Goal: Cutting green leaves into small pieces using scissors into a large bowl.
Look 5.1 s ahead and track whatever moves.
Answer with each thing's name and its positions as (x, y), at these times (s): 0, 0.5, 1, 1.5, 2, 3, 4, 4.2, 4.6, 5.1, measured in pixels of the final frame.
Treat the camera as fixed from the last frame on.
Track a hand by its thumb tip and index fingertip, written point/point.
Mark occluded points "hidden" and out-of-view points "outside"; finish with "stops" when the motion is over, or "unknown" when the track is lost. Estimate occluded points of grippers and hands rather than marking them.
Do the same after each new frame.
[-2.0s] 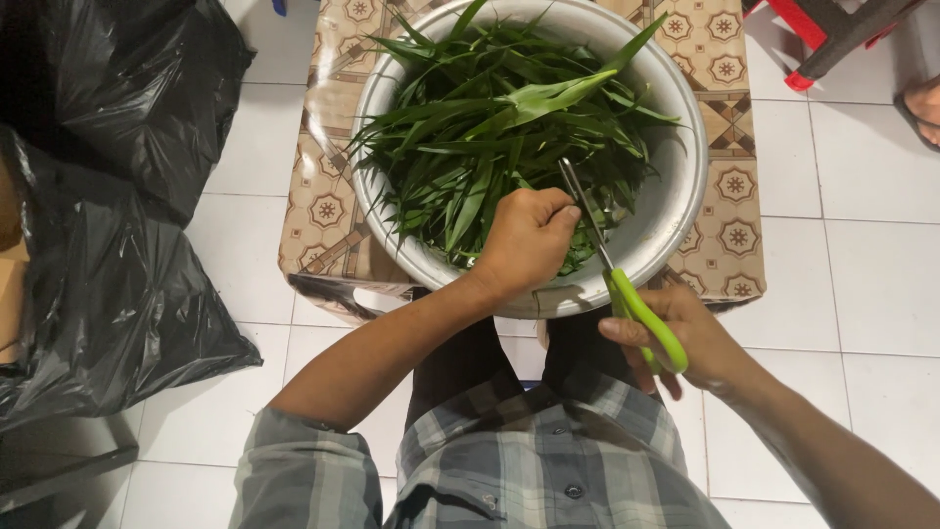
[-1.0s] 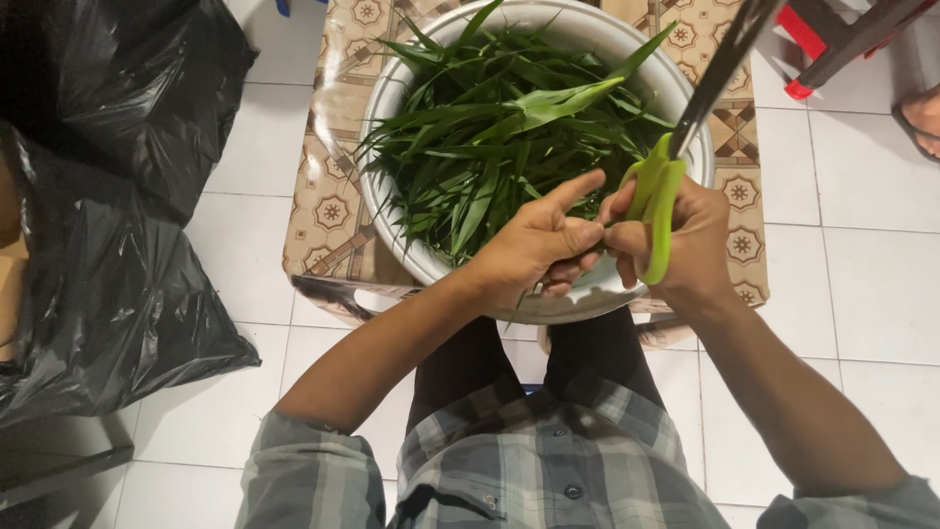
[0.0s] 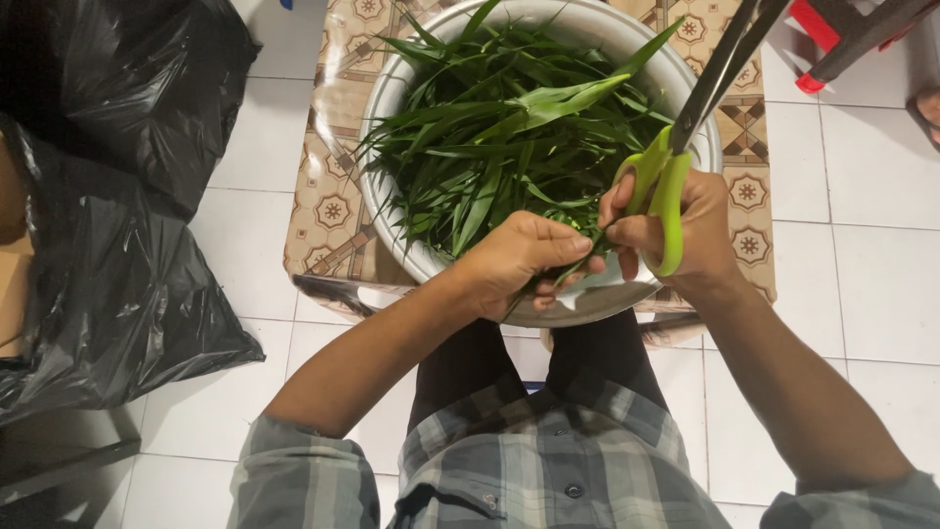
green-handled scissors: (676, 147) (660, 185) (636, 271) (630, 274) (625, 284) (748, 246) (731, 138) (684, 137) (641, 149) (680, 295)
small bunch of narrow green leaves: (570, 260) (545, 254) (565, 246) (571, 256) (575, 256) (575, 192) (619, 206) (611, 222) (590, 234) (579, 181)
left hand: (591, 242)/(595, 266) (562, 221)/(572, 241) (586, 213)/(593, 231) (592, 231)/(597, 252) (588, 235)/(593, 254) (571, 167)/(590, 175) (617, 197)/(642, 194) (612, 220)/(618, 200) (583, 225)/(590, 228) (529, 187)/(533, 175)
right hand: (604, 231)/(617, 208) (615, 250)/(619, 250) (626, 334)/(640, 348) (626, 329)/(655, 361) (618, 340)/(635, 363) (679, 309)/(674, 300) (621, 210)/(626, 192) (606, 221)/(609, 211) (580, 234)/(593, 224) (673, 360)/(659, 362)

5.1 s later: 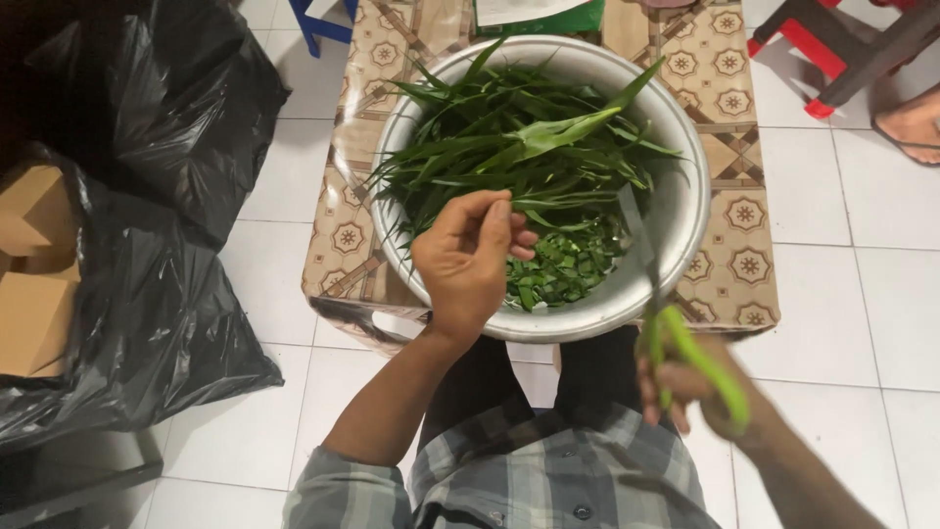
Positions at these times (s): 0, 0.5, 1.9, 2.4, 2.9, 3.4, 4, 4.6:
green-handled scissors: (660, 309) (623, 307) (609, 327) (608, 300) (599, 327) (603, 292) (607, 314) (614, 304)
small bunch of narrow green leaves: (551, 203) (552, 239) (533, 221) (542, 238) (532, 220) (544, 233) (532, 223) (558, 250)
left hand: (506, 208)/(510, 198) (508, 250)/(514, 235) (489, 235)/(494, 227) (507, 237)/(514, 238) (488, 224)/(498, 223) (508, 238)/(517, 235) (500, 239)/(506, 226) (524, 276)/(531, 265)
right hand: (654, 372)/(643, 374) (618, 382)/(610, 378) (612, 390)/(600, 393) (600, 352)/(603, 380) (597, 384)/(591, 393) (595, 343)/(598, 370) (613, 370)/(596, 382) (622, 369)/(608, 383)

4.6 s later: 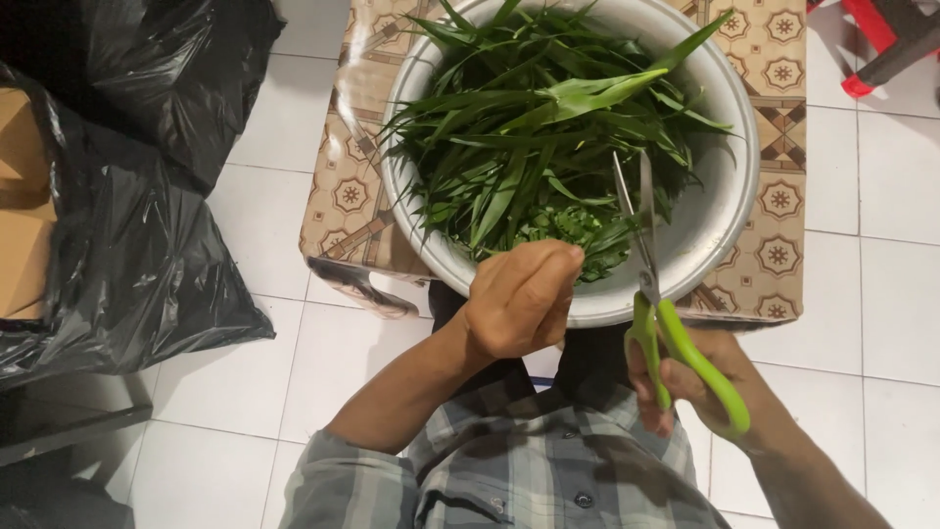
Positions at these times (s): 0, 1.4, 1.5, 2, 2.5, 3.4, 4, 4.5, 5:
green-handled scissors: (654, 300) (622, 290) (628, 299) (637, 284) (633, 279) (626, 282) (619, 299) (615, 288) (622, 326)
small bunch of narrow green leaves: (605, 240) (572, 202) (575, 196) (607, 209) (604, 208) (602, 210) (603, 221) (607, 223) (597, 207)
left hand: (561, 265)/(574, 254) (539, 203)/(549, 202) (534, 196)/(545, 196) (579, 208)/(587, 211) (573, 207)/(581, 208) (572, 206)/(583, 207) (579, 217)/(589, 216) (580, 215)/(590, 217) (567, 206)/(578, 209)
right hand: (661, 374)/(637, 382) (621, 335)/(614, 369) (618, 353)/(615, 370) (613, 338)/(623, 360) (619, 328)/(629, 367) (615, 337)/(622, 367) (597, 362)/(603, 361) (594, 342)/(608, 371) (603, 382)/(607, 381)

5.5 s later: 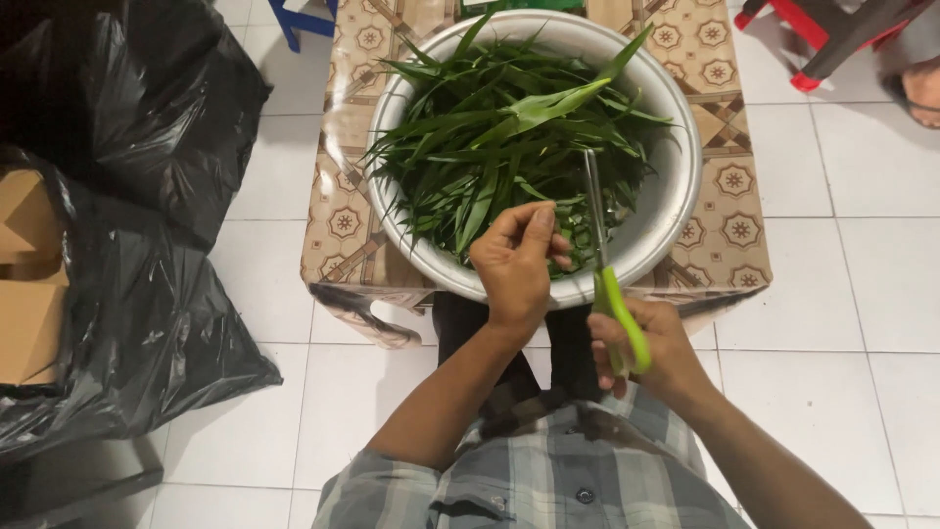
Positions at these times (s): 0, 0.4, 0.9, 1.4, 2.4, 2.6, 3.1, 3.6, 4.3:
green-handled scissors: (604, 270) (573, 292) (572, 266) (630, 270) (680, 226) (692, 223) (690, 214) stops
left hand: (547, 210)/(553, 206) (544, 209)/(542, 201) (542, 211)/(546, 219) (523, 214)/(518, 215) (474, 166)/(519, 142) (509, 162)/(538, 154) (539, 203)/(525, 206) (485, 122)/(496, 95) (570, 99)/(576, 94)
right hand: (587, 320)/(593, 346) (556, 338)/(568, 364) (561, 314)/(583, 336) (644, 316)/(644, 333) (656, 270)/(652, 241) (659, 259)/(666, 228) (660, 250)/(657, 227) (659, 248)/(668, 239) (660, 242)/(659, 227)

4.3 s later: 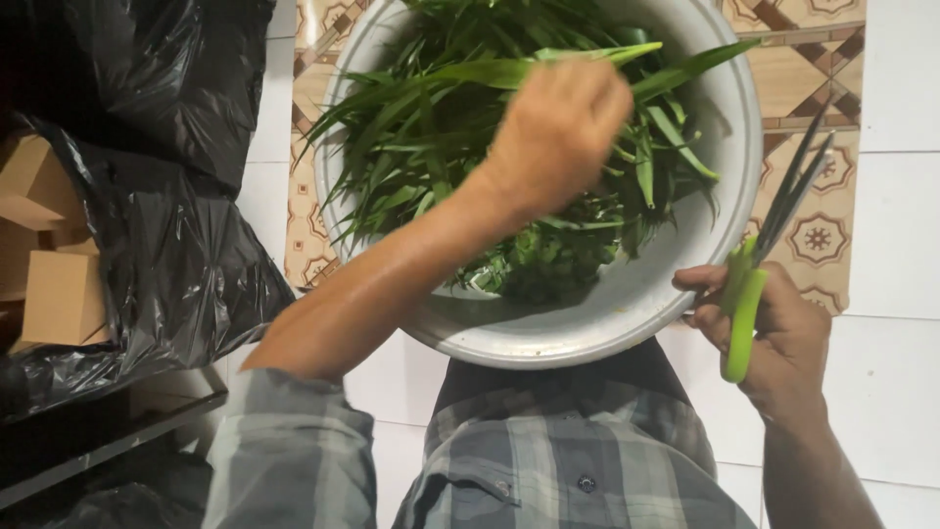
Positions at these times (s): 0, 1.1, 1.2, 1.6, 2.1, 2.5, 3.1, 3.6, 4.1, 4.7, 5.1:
green-handled scissors: (750, 264) (738, 253) (744, 252) (763, 261) (932, 162) outside outside outside (935, 37) (721, 107) (819, 118)
broad-leaved sprig with pale stem: (529, 71) (554, 21) (542, 8) (534, 35) (560, 111) (607, 197) (654, 172) (598, 251) (600, 283) (576, 369) (592, 339)
left hand: (593, 101)/(602, 94) outside outside outside (576, 18)/outside (656, 103)/(704, 93) outside (471, 143)/(520, 129) (464, 256)/(509, 256) (569, 302)/(543, 244) (499, 217)/(493, 167)
right hand: (701, 309)/(703, 283) (692, 312)/(685, 290) (694, 311)/(690, 289) (696, 323)/(700, 297) (743, 231)/(773, 190) (716, 109)/(776, 70) outside (739, 137)/(762, 111) (702, 165)/(717, 125) (602, 223)/(602, 179) (634, 241)/(649, 199)

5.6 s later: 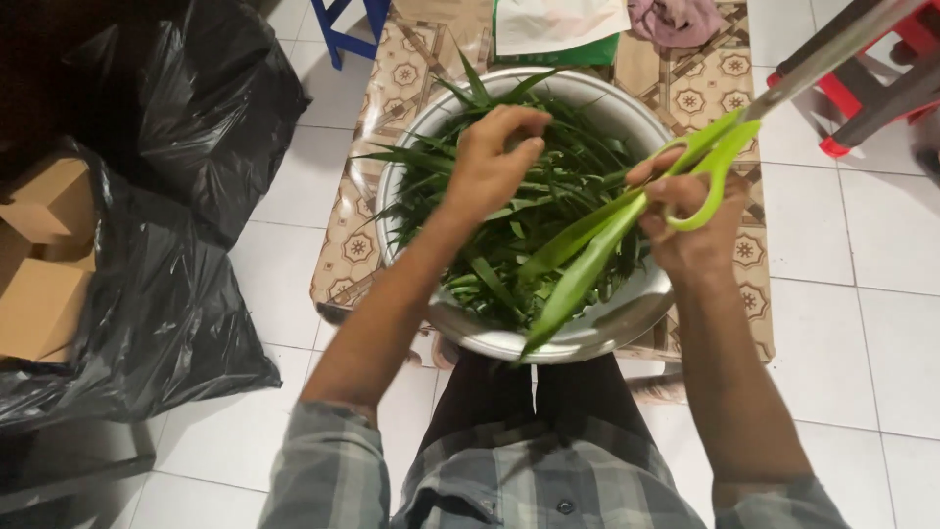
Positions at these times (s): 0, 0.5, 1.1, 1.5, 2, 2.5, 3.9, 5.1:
green-handled scissors: (742, 121) (716, 133) (640, 300) (629, 318) (614, 335) (608, 341) (612, 347) (603, 343)
broad-leaved sprig with pale stem: (590, 257) (551, 247) (542, 274) (542, 297) (522, 328) (519, 336) (508, 331) (511, 332)
left hand: (541, 141)/(541, 121) (579, 225)/(601, 211) (589, 224)/(602, 248) (588, 265)/(607, 279) (579, 297)/(582, 314) (584, 283)/(588, 302) (567, 280)/(567, 303) (572, 282)/(574, 303)
right hand: (646, 182)/(655, 165) (633, 188)/(635, 186) (625, 367)/(619, 360) (614, 378)/(613, 378) (610, 382)/(617, 410) (600, 394)/(608, 416) (606, 398)/(611, 425) (597, 392)/(600, 425)

